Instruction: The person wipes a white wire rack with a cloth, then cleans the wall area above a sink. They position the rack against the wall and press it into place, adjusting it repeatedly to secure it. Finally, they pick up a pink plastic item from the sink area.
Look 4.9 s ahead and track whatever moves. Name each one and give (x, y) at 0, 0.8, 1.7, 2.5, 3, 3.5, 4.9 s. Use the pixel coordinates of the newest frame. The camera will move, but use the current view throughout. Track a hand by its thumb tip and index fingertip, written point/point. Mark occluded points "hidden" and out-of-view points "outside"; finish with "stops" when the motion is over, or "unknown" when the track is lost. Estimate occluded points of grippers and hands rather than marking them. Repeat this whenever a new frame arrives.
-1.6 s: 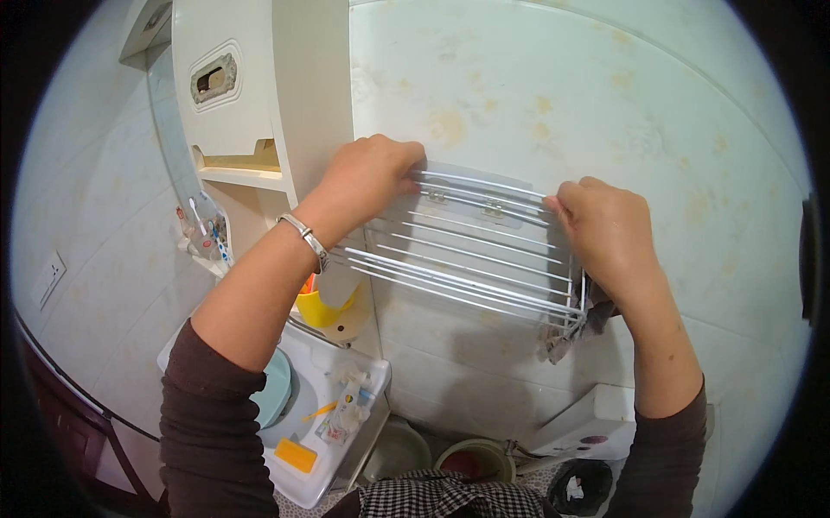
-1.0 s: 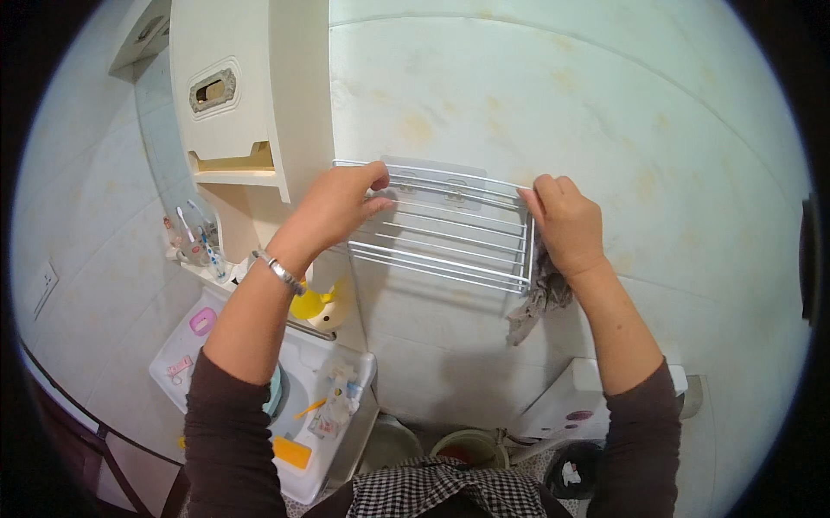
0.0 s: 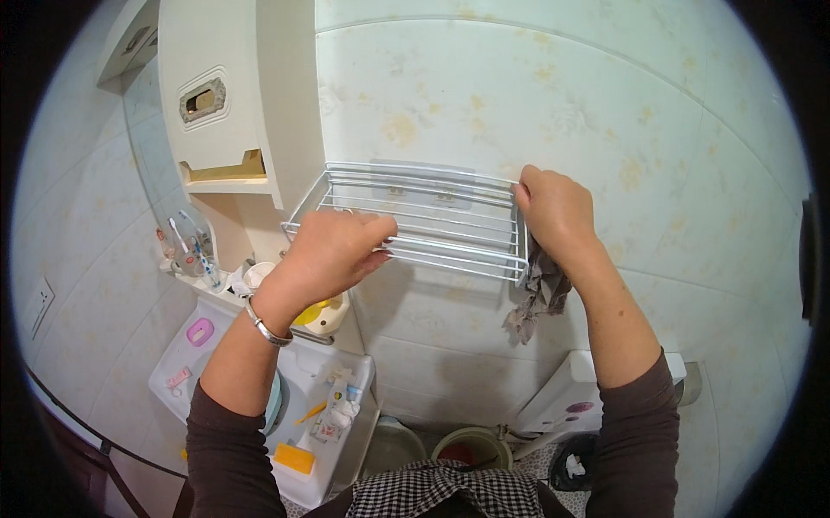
gray cloth: (539, 293) (536, 295) (535, 285) (525, 303) (526, 295) (526, 298) (539, 279)
left hand: (386, 255)/(379, 240) (394, 265)/(388, 258) (377, 250)/(381, 246) (368, 260)/(401, 214) (370, 244)/(404, 200) (379, 246)/(411, 203) (371, 259)/(403, 215)
right hand: (519, 186)/(532, 192) (522, 179)/(534, 184) (525, 163)/(536, 172) (520, 186)/(527, 186) (530, 178)/(536, 183) (522, 198)/(529, 197) (514, 186)/(528, 189)

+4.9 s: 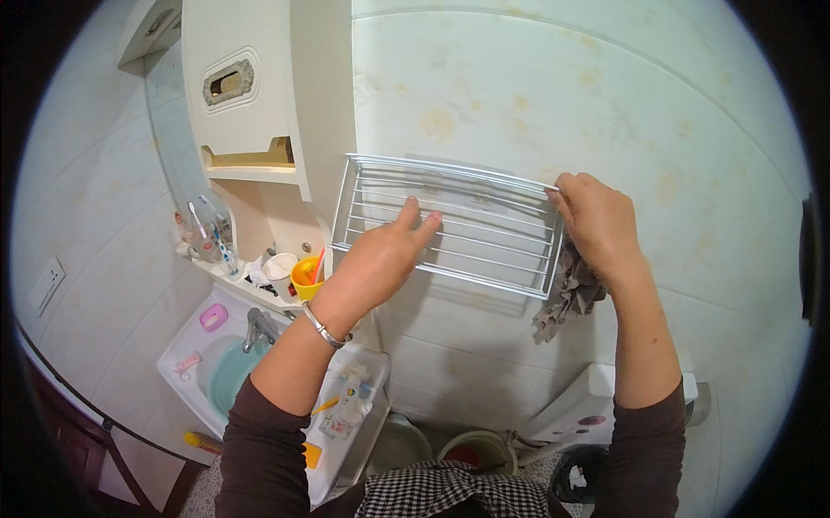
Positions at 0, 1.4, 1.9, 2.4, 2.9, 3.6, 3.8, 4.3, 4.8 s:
gray cloth: (569, 291) (567, 296) (561, 307) (559, 305) (560, 298) (555, 300) (555, 304) (565, 301) (561, 302)
left hand: (397, 259)/(434, 215) (397, 255)/(432, 207) (397, 271)/(432, 226) (393, 274)/(430, 231) (396, 252)/(434, 209) (404, 249)/(396, 232) (406, 254)/(396, 237) (394, 240)/(419, 210) (386, 261)/(410, 230)
right hand: (552, 193)/(565, 197) (549, 183)/(563, 195) (540, 200)/(560, 210) (536, 205)/(558, 217) (551, 188)/(568, 202) (559, 224)/(564, 225) (564, 227)/(569, 231) (564, 192)/(580, 210) (545, 194)/(565, 210)

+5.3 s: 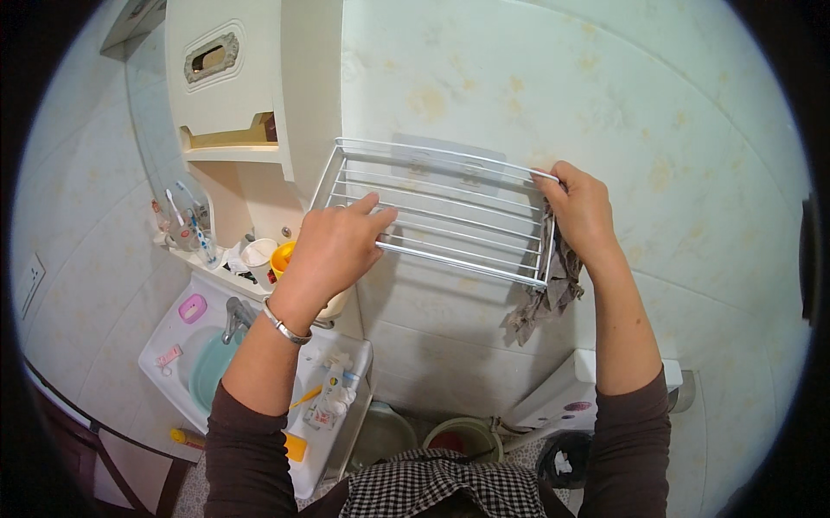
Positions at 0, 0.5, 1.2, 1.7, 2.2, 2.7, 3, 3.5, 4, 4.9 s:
white wire rack: (437, 212) (446, 205) (446, 209) (443, 208) (441, 213) (446, 213) (442, 231) (439, 213) (440, 209) (434, 216)
gray cloth: (550, 287) (550, 277) (559, 281) (560, 290) (556, 287) (567, 284) (558, 295) (563, 284) (554, 276) (537, 273)
left hand: (370, 248)/(391, 214) (379, 238)/(398, 207) (371, 235)/(386, 213) (367, 240)/(377, 220) (362, 245)/(374, 221) (367, 243)/(380, 217) (366, 265)/(376, 243) (363, 251)/(379, 224) (365, 245)/(378, 216) (397, 273)/(403, 215)
right hand: (536, 175)/(554, 193) (546, 174)/(560, 188) (540, 179)/(566, 191) (534, 186)/(558, 195) (536, 195)/(559, 203) (542, 184)/(566, 191) (530, 203)/(553, 200) (536, 191)/(517, 170) (537, 183)/(502, 157) (541, 193)/(502, 164)

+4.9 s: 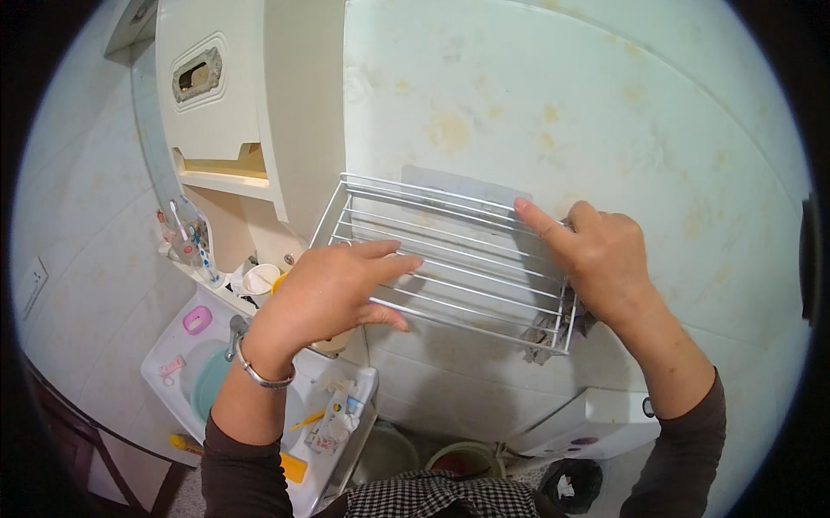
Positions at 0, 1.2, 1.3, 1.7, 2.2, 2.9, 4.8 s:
gray cloth: (555, 326) (575, 325) (574, 324) (572, 324) (572, 329) (569, 331) (559, 326)
left hand: (403, 322)/(412, 258) (409, 193)/(398, 177) (408, 195)/(397, 177) (408, 199)/(393, 184) (395, 184)/(382, 160) (400, 308)/(386, 257) (405, 281)/(378, 269)
right hand: (566, 236)/(525, 204) (564, 216)/(521, 186) (564, 215)/(520, 188) (560, 224)/(507, 193) (552, 221)/(513, 195) (555, 226)/(549, 215) (554, 207)/(563, 210)

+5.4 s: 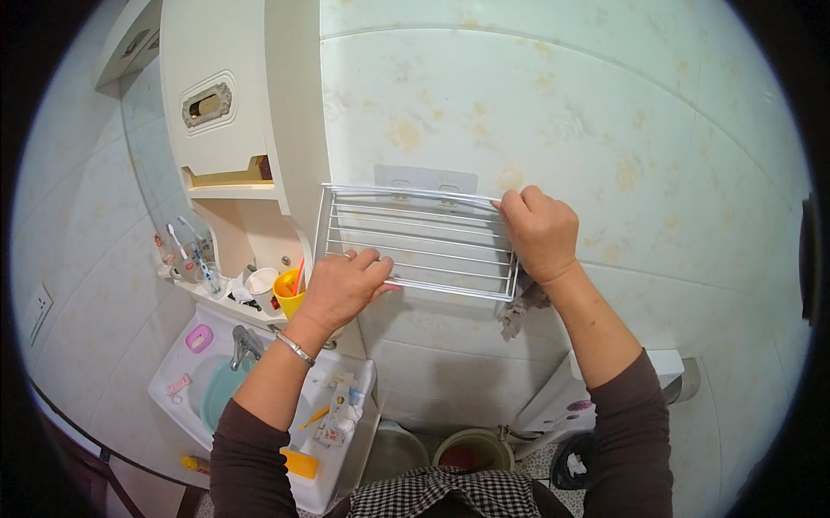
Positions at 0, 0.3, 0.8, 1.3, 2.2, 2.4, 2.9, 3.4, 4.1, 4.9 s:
white wire rack: (416, 241) (414, 241) (420, 223) (430, 245) (422, 246) (427, 245) (425, 254) (428, 242) (420, 246) (425, 240)
gray cloth: (524, 303) (522, 299) (535, 286) (538, 299) (530, 295) (532, 293) (536, 295) (553, 280) (490, 309) (537, 186)
left hand: (385, 290)/(383, 266) (385, 285)/(393, 262) (392, 257)/(360, 237) (398, 284)/(386, 258) (378, 191)/(370, 188) (382, 190)/(374, 187) (379, 196)/(371, 192) (378, 222)/(367, 215) (387, 253)/(352, 255) (401, 274)/(385, 227)
right hand: (496, 205)/(517, 214) (494, 208)/(518, 218) (501, 174)/(518, 176) (499, 200)/(517, 205) (493, 205)/(513, 205) (499, 207)/(511, 207) (504, 222)/(502, 221) (553, 194)/(569, 206) (517, 225)/(504, 231) (533, 168)/(545, 117)

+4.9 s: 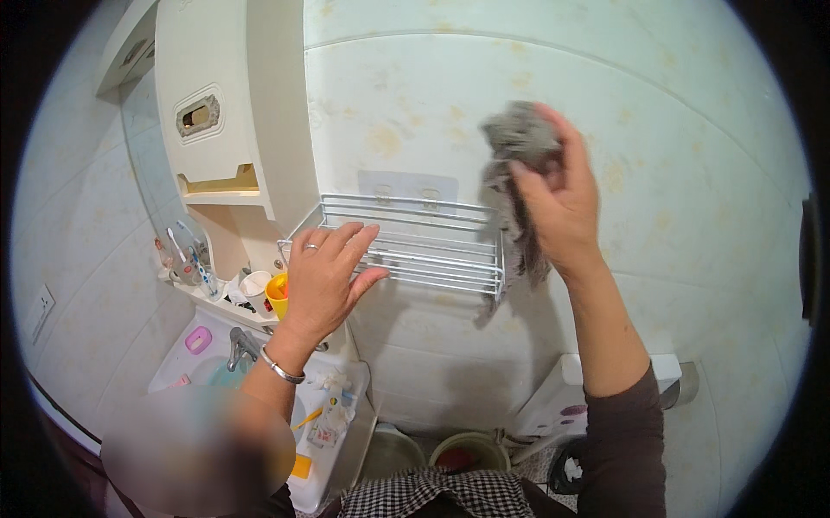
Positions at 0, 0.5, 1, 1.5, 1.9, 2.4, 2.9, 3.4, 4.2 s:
gray cloth: (517, 188) (389, 238) (534, 243) (589, 157) (517, 230) (494, 297) (424, 262) (415, 301) (383, 283)
left hand: (385, 277)/(369, 231) (401, 286)/(369, 245) (423, 291)/(388, 246) (374, 284)/(342, 235) (371, 286)/(337, 232) (370, 281)/(338, 226) (369, 286)/(345, 228) (388, 267)/(426, 235) (389, 277)/(375, 222)
right hand: (512, 170)/(524, 118) (400, 234)/(390, 233) (557, 218)/(538, 215) (624, 100)/(623, 61) (500, 201)/(491, 189) (511, 272)/(515, 255) (395, 270)/(387, 255) (372, 282)/(363, 271) (372, 274)/(363, 256)

